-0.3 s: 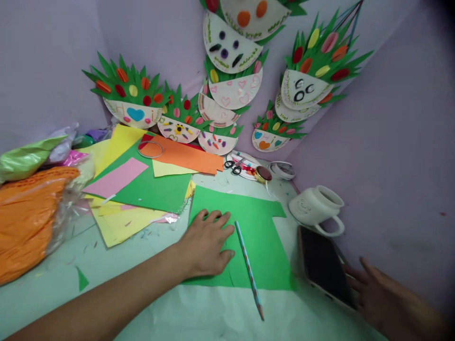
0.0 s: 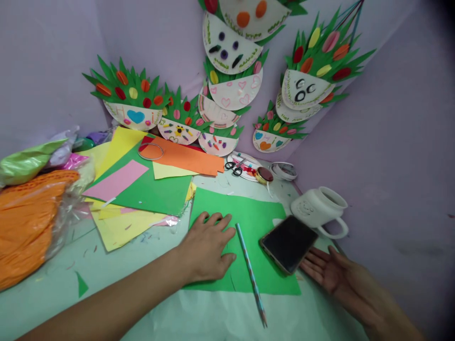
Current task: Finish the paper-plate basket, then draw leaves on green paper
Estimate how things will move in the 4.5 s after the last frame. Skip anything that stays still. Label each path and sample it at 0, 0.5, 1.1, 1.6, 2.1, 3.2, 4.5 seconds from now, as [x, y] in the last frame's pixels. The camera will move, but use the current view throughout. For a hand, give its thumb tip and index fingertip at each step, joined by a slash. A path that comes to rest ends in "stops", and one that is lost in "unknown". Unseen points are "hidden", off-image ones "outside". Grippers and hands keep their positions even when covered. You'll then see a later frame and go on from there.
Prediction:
black smartphone: [289, 243] [280, 230] [333, 255] [330, 269] [334, 275] [349, 289] [336, 265]
right hand: [311, 247]/[306, 244] [292, 227]/[297, 227] [346, 240]/[315, 220] [344, 258]/[314, 239] [345, 263]/[312, 244] [354, 273]/[325, 261] [315, 274]/[311, 268]

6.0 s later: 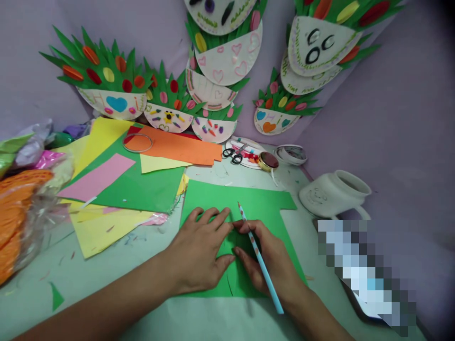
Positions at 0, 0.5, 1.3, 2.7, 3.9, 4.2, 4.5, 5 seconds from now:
light blue pencil: [260, 258] [259, 261] [276, 215] [262, 194] [276, 226] [284, 260] [280, 201] [274, 199]
left hand: [233, 257]/[235, 228] [233, 258]/[234, 235] [236, 257]/[235, 239] [239, 258]/[232, 243] [236, 260]/[233, 241] [234, 260]/[234, 242] [234, 260]/[234, 241] [236, 258]/[234, 238]
right hand: [239, 247]/[239, 233] [241, 249]/[238, 238] [240, 204]/[239, 206] [230, 203]/[230, 211] [242, 205]/[240, 204] [244, 230]/[237, 221] [244, 193]/[243, 202] [239, 197]/[240, 206]

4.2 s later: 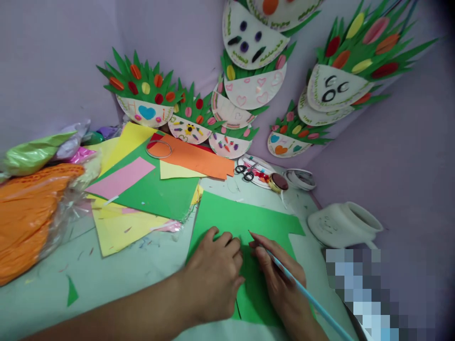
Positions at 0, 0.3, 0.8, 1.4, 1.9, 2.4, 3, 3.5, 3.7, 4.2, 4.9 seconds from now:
light blue pencil: [300, 287] [296, 225] [289, 223] [290, 223] [291, 253] [274, 310] [270, 307] [294, 235] [292, 233] [288, 231] [286, 231]
left hand: [246, 279]/[245, 260] [246, 280]/[245, 259] [247, 278]/[245, 256] [247, 278]/[245, 259] [247, 278]/[246, 259] [242, 279]/[246, 252] [241, 261]/[243, 225] [243, 261]/[243, 227] stops
right hand: [258, 250]/[251, 239] [260, 212]/[257, 220] [254, 215]/[253, 224] [254, 215]/[253, 224] [259, 223]/[253, 220] [256, 279]/[254, 265] [258, 273]/[251, 259] [251, 225]/[250, 230] [248, 227]/[247, 229] stops

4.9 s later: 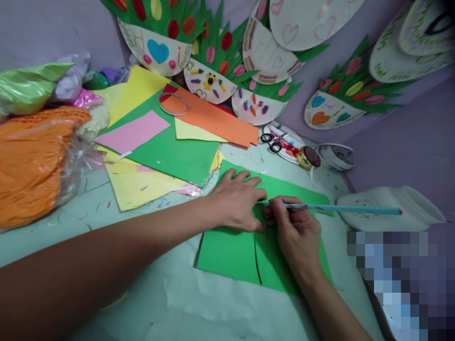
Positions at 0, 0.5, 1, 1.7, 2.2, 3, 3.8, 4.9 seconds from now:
light blue pencil: [331, 207] [329, 205] [330, 204] [330, 205] [331, 206] [333, 220] [338, 238] [351, 281]
left hand: [263, 231]/[263, 201] [262, 226]/[265, 200] [263, 200]/[264, 201] [251, 186]/[266, 178] [255, 202]/[266, 202] [252, 202]/[264, 202] [266, 222]/[263, 201] [265, 224]/[263, 201]
right hand: [274, 199]/[269, 203] [274, 200]/[270, 205] [275, 201]/[269, 209] [275, 200]/[269, 205] [275, 201]/[268, 208] [276, 213]/[267, 223] [276, 227]/[267, 235] [282, 261]/[271, 281]

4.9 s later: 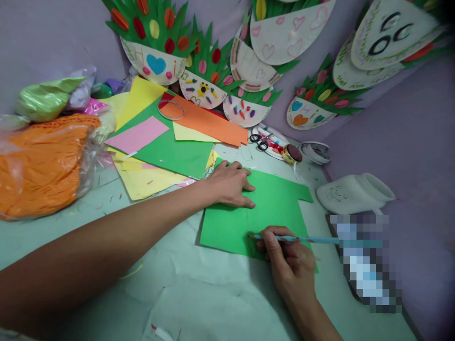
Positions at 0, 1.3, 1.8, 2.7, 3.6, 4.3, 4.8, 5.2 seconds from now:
light blue pencil: [316, 240] [404, 295] [323, 286] [289, 295] [307, 314] [296, 269] [288, 250] [288, 249]
green paper leaf template: [252, 228] [252, 228] [252, 228] [256, 226] [252, 218] [224, 220] [235, 234] [235, 234]
left hand: [255, 209]/[253, 191] [254, 207]/[254, 190] [253, 203]/[254, 187] [253, 202]/[240, 206] [261, 203]/[244, 201] [228, 214]/[252, 199] [244, 229]/[251, 208] [248, 228]/[248, 206]
right hand: [267, 233]/[260, 251] [330, 252]/[319, 251] [303, 241]/[298, 228] [264, 254]/[270, 238] [274, 267]/[283, 262] [285, 241]/[278, 222] [272, 232]/[270, 216] unknown

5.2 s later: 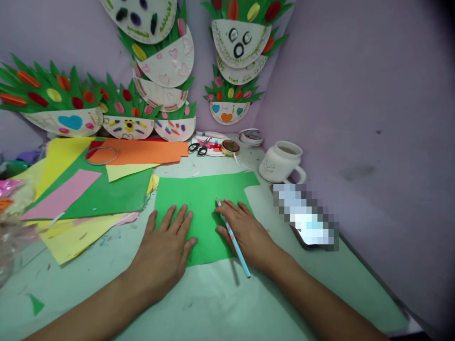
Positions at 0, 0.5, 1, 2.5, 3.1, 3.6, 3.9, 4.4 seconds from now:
left hand: [192, 238]/[194, 215] [191, 238]/[193, 215] [190, 238]/[193, 215] [183, 237]/[190, 215] [188, 252]/[192, 216] [188, 254]/[192, 215] unknown

